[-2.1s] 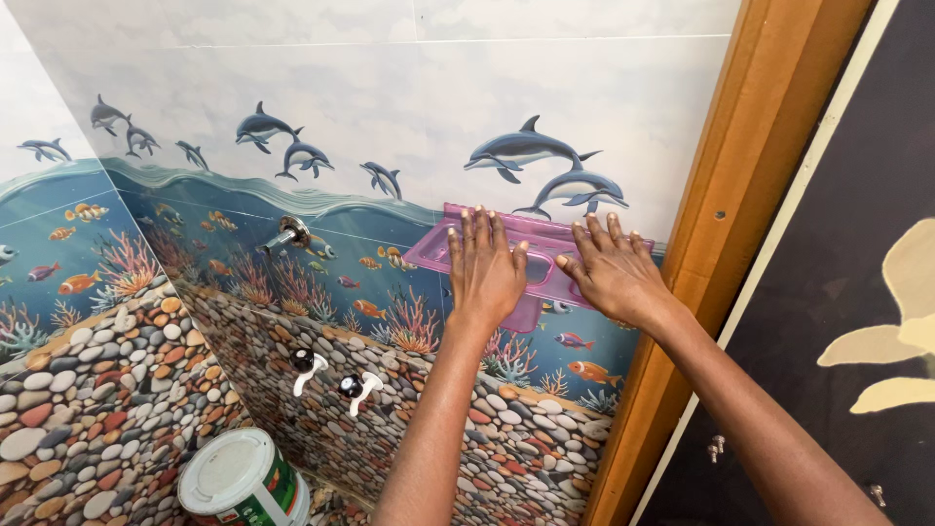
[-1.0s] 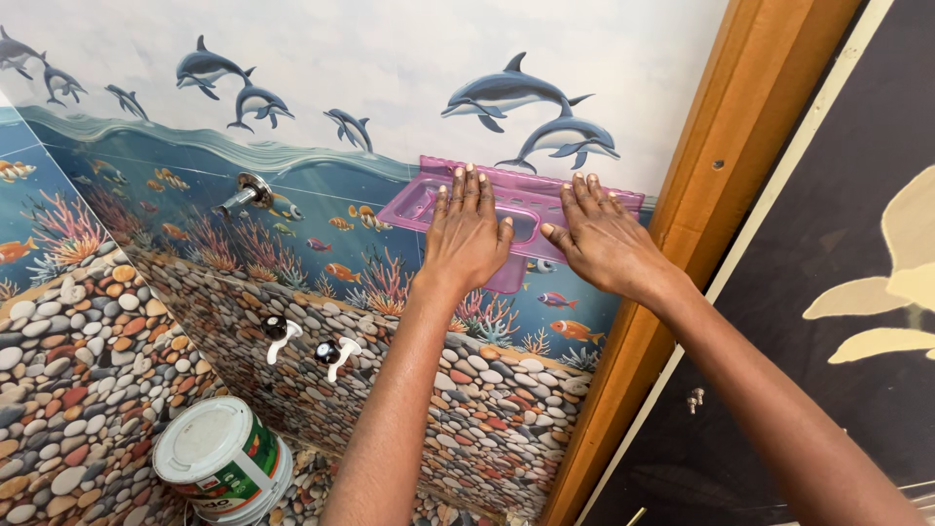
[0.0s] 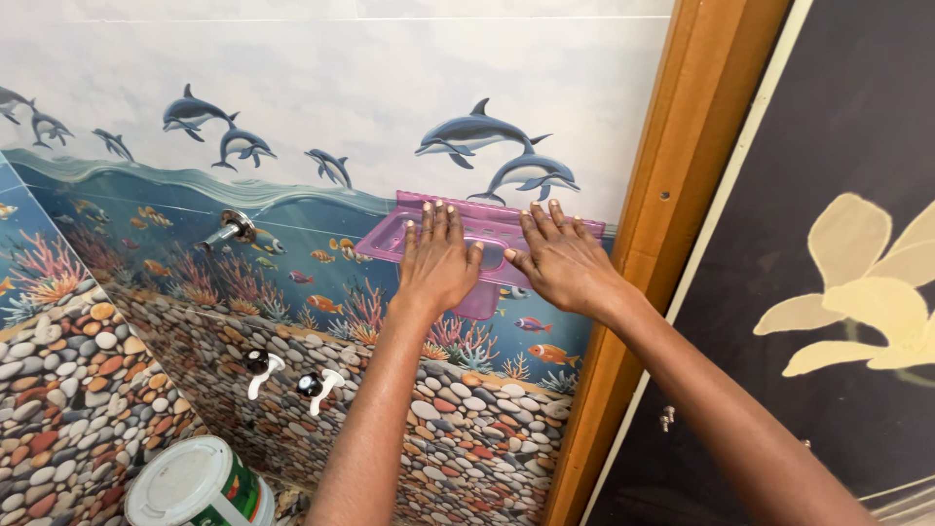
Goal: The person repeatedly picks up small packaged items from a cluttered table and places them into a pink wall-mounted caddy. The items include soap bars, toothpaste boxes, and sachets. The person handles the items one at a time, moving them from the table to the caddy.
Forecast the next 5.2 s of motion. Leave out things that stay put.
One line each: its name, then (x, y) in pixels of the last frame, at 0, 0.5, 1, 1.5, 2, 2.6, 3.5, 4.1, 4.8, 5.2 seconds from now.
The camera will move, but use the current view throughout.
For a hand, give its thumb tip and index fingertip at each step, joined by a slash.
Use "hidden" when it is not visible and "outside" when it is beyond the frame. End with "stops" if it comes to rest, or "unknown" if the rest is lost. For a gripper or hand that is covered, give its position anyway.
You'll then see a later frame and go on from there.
left hand: (477, 243)/(448, 205) (489, 239)/(460, 202) (517, 241)/(480, 203) (692, 242)/(634, 186) outside outside outside outside outside outside
right hand: (510, 252)/(530, 212) (506, 249)/(521, 211) (532, 244)/(541, 204) (716, 285)/(718, 231) outside outside outside outside outside outside

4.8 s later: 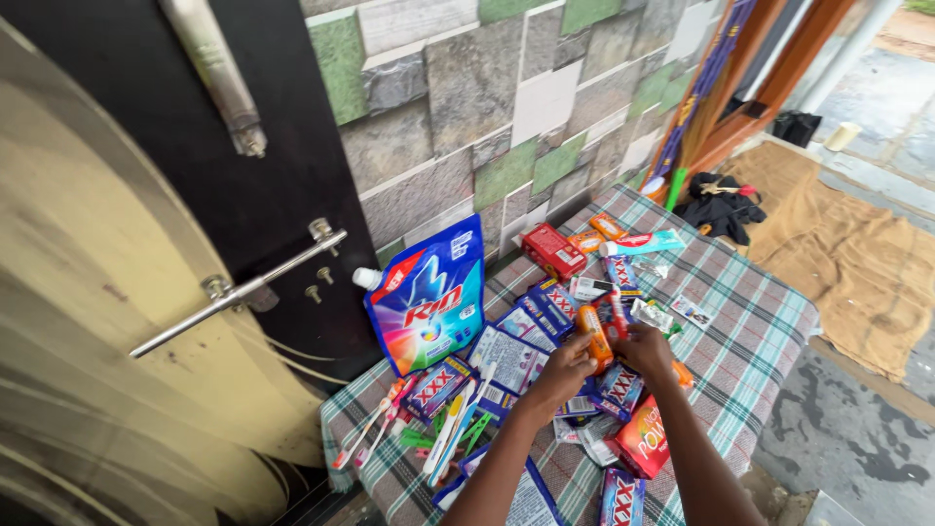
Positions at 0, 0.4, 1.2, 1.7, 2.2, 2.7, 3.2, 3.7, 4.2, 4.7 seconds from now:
red soap packet: (618, 314) (595, 294) outside hidden hidden hidden hidden hidden hidden hidden
left hand: (595, 360)/(595, 332) (576, 336)/(563, 317) outside/(9, 434) unknown
right hand: (612, 340)/(628, 325) (618, 304)/(612, 304) outside unknown

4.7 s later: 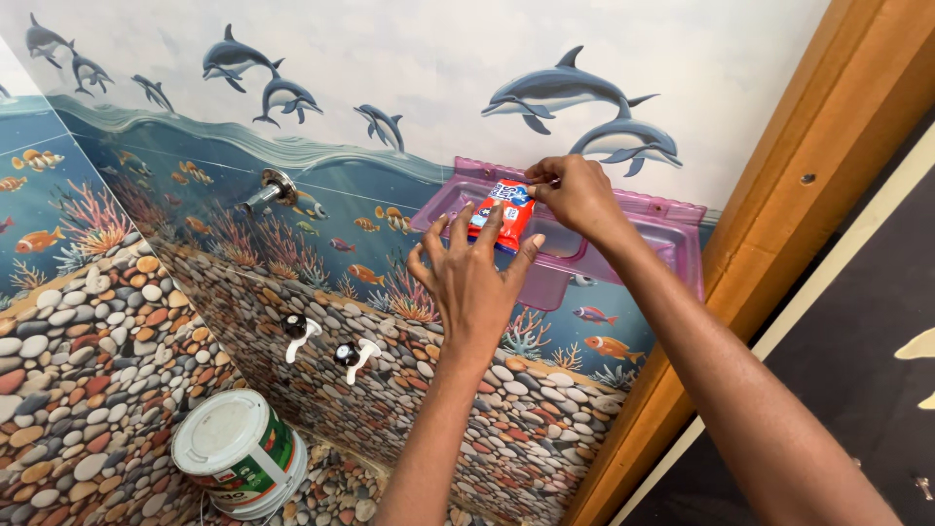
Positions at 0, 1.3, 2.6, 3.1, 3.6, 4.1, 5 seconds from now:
red soap packet: (503, 215) (526, 201) (526, 201) (526, 201) hidden hidden hidden
left hand: (541, 241)/(500, 208) (534, 236)/(489, 196) (932, 203)/(873, 86) outside unknown
right hand: (532, 191)/(533, 177) (570, 216)/(563, 195) outside outside unknown

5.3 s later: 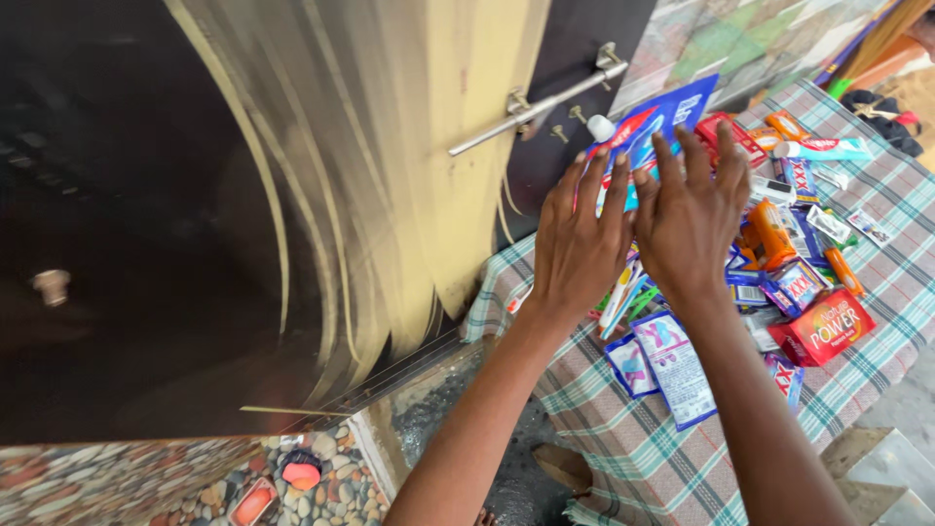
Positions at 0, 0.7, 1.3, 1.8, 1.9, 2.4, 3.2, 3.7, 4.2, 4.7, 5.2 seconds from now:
blue XXX detergent bar: (372, 507) (372, 507) (610, 229) (545, 189) (538, 171) outside hidden hidden hidden hidden hidden
left hand: (628, 212)/(619, 157) (616, 298)/(607, 257) (592, 253)/(589, 250) (556, 157)/(564, 117) (552, 128)/(572, 88) outside unknown
right hand: (641, 175)/(658, 146) (626, 262)/(633, 246) (611, 251)/(615, 263) (582, 209)/(589, 176) (590, 177)/(592, 147) (343, 96)/outside unknown

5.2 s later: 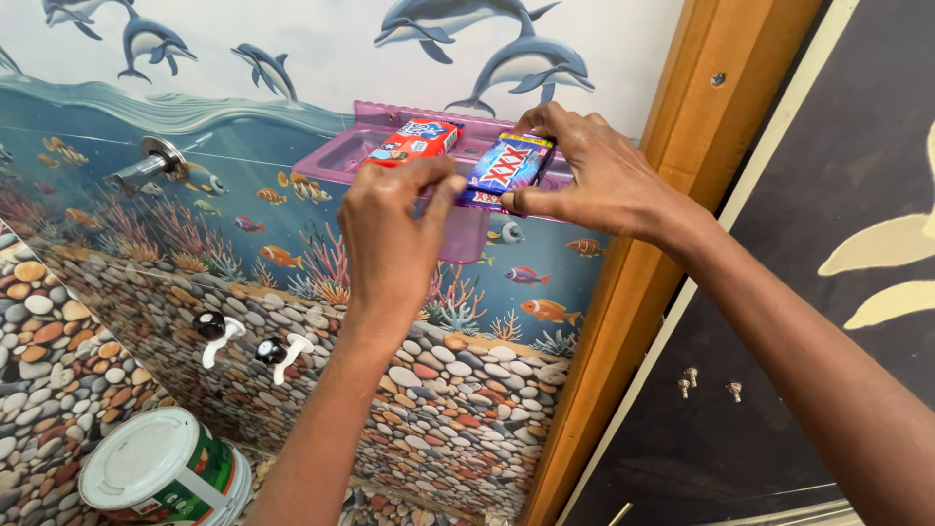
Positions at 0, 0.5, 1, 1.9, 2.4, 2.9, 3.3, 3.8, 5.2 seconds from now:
red soap packet: (415, 143) (423, 146) (432, 144) (442, 149) (441, 154) (429, 153) stops
blue XXX detergent bar: (507, 169) (503, 163) (499, 167) (495, 168) (499, 167) (508, 169) (502, 166) (498, 161) (485, 151)
left hand: (463, 183)/(450, 162) (428, 187)/(417, 149) (438, 169)/(424, 143) (435, 184)/(432, 156) (435, 181)/(432, 145) (496, 209)/(476, 141) (505, 221)/(483, 150) (510, 236)/(485, 172) (520, 244)/(481, 182)
right hand: (516, 209)/(533, 136) (513, 195)/(517, 129) (505, 192)/(504, 133) (506, 190)/(498, 139) (501, 187)/(502, 133) (509, 157)/(507, 125) (504, 177)/(500, 144) (512, 189)/(509, 144) (537, 227)/(535, 164)

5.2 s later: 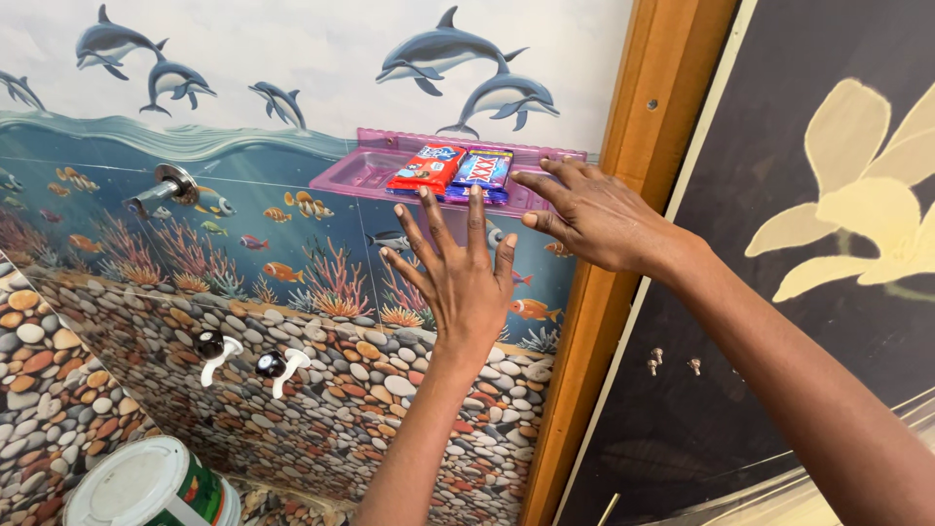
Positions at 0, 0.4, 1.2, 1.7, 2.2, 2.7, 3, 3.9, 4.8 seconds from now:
left hand: (512, 237)/(477, 187) (509, 245)/(475, 192) (597, 255)/(584, 186) (741, 278)/(736, 212) (858, 322)/(867, 264) outside outside outside outside
right hand: (526, 220)/(520, 171) (518, 231)/(513, 179) (614, 249)/(609, 181) (766, 278)/(768, 224) (890, 309)/(902, 267) outside outside outside outside

